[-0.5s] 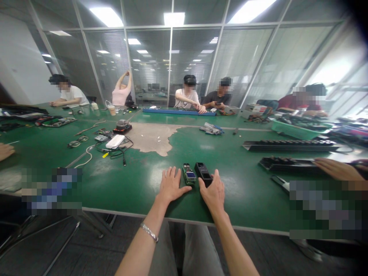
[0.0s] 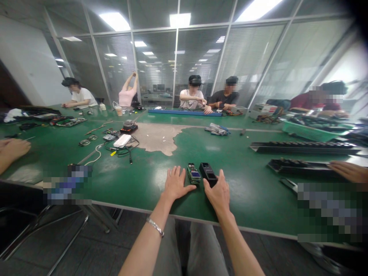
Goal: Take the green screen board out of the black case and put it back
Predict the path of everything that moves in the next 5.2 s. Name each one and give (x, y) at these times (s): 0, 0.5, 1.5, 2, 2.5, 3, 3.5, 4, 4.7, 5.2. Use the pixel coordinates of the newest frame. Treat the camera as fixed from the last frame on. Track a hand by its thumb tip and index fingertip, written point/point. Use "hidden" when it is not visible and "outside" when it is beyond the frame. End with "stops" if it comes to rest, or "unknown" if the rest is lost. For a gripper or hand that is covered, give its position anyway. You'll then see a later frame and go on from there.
black plastic case: (208, 174) (207, 174) (193, 170) (193, 174) (194, 174) (194, 173) (208, 169) (208, 173) stops
right hand: (206, 179)/(222, 170) (205, 178)/(221, 170) (192, 173)/(207, 162) (192, 178)/(207, 167) (191, 179)/(207, 169) (193, 176)/(205, 165) (207, 173)/(223, 164) (207, 177)/(221, 168) (206, 181)/(220, 171) (206, 180)/(221, 171)

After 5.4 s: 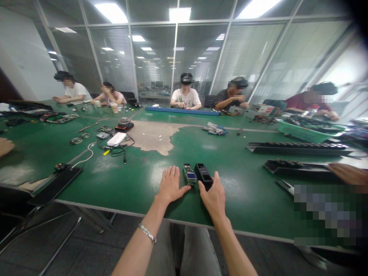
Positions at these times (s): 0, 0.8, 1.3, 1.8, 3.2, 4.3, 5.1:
black plastic case: (204, 176) (198, 168) (189, 172) (189, 174) (205, 169) (206, 176) (206, 174)
right hand: (202, 181)/(217, 172) (199, 172)/(215, 163) (189, 174)/(203, 163) (189, 182)/(203, 169) (204, 172)/(219, 163) (204, 182)/(220, 173) (207, 178)/(221, 169)

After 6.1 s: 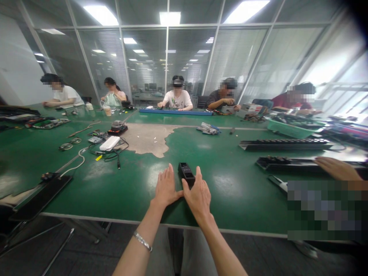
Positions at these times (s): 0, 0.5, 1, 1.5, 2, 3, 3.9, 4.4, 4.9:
black plastic case: (186, 175) (187, 177) (186, 176) (199, 168) (202, 177) (202, 176) (186, 174) stops
right hand: (186, 180)/(199, 167) (185, 184)/(200, 171) (185, 182)/(197, 169) (199, 173)/(213, 162) (201, 181)/(215, 171) (203, 179)/(216, 170) (186, 179)/(199, 166) (185, 183)/(199, 171) (186, 179)/(197, 166)

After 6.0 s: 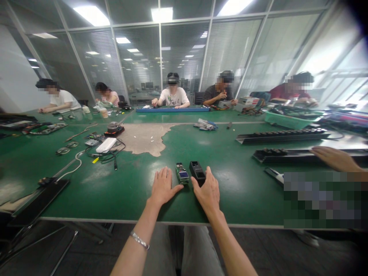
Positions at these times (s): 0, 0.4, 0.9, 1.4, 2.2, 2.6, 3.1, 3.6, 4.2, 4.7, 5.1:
black plastic case: (197, 172) (198, 170) (182, 168) (182, 173) (182, 174) (196, 164) (198, 173) (198, 173) (197, 170) (182, 169) (181, 173)
left hand: (183, 186)/(172, 171) (184, 187)/(172, 170) (182, 189)/(170, 167) (180, 189)/(169, 165) stops
right hand: (195, 178)/(209, 167) (197, 172)/(210, 163) (181, 171)/(193, 159) (181, 177)/(193, 164) (181, 178)/(192, 166) (194, 169)/(209, 158) (197, 177)/(210, 167) (196, 179)/(211, 167) (198, 172)/(211, 163) (181, 173)/(192, 160) (180, 176)/(191, 163)

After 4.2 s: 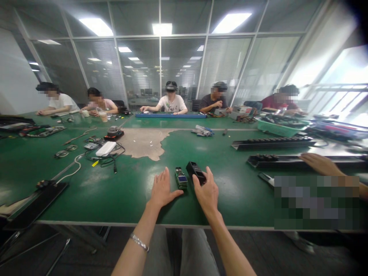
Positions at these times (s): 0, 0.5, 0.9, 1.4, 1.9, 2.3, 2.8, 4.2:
black plastic case: (195, 173) (181, 173) (180, 176) (181, 177) (181, 177) (183, 169) (197, 177) (198, 179)
left hand: (182, 192)/(168, 169) (178, 191)/(167, 168) (178, 190)/(167, 168) (176, 190)/(168, 168) (176, 189)/(168, 169) (180, 191)/(169, 169) (182, 191)/(168, 168) (184, 192)/(173, 176)
right hand: (196, 176)/(208, 167) (180, 176)/(190, 164) (180, 179)/(189, 166) (179, 184)/(191, 172) (179, 181)/(190, 169) (183, 172)/(195, 161) (196, 181)/(208, 170) (197, 183)/(210, 173)

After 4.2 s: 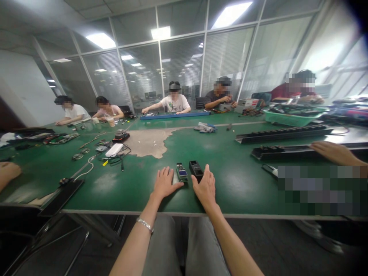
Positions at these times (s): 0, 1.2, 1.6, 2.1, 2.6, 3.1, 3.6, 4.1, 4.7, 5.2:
black plastic case: (196, 172) (184, 166) (178, 167) (179, 171) (180, 172) (180, 169) (198, 170) (198, 171) (185, 166) (179, 170)
left hand: (184, 184)/(174, 170) (183, 188)/(173, 170) (181, 187)/(169, 165) (178, 184)/(169, 164) (177, 186)/(174, 170) (180, 184)/(174, 170) (184, 185)/(175, 169) (184, 184)/(174, 169) (183, 183)/(175, 170) (180, 186)/(171, 166)
right hand: (195, 175)/(208, 165) (183, 166)/(195, 155) (178, 168)/(189, 156) (179, 175)/(189, 163) (177, 177)/(189, 165) (179, 171)/(190, 160) (197, 174)/(210, 164) (197, 176)/(210, 165) (185, 168)/(198, 158) (178, 172)/(190, 160)

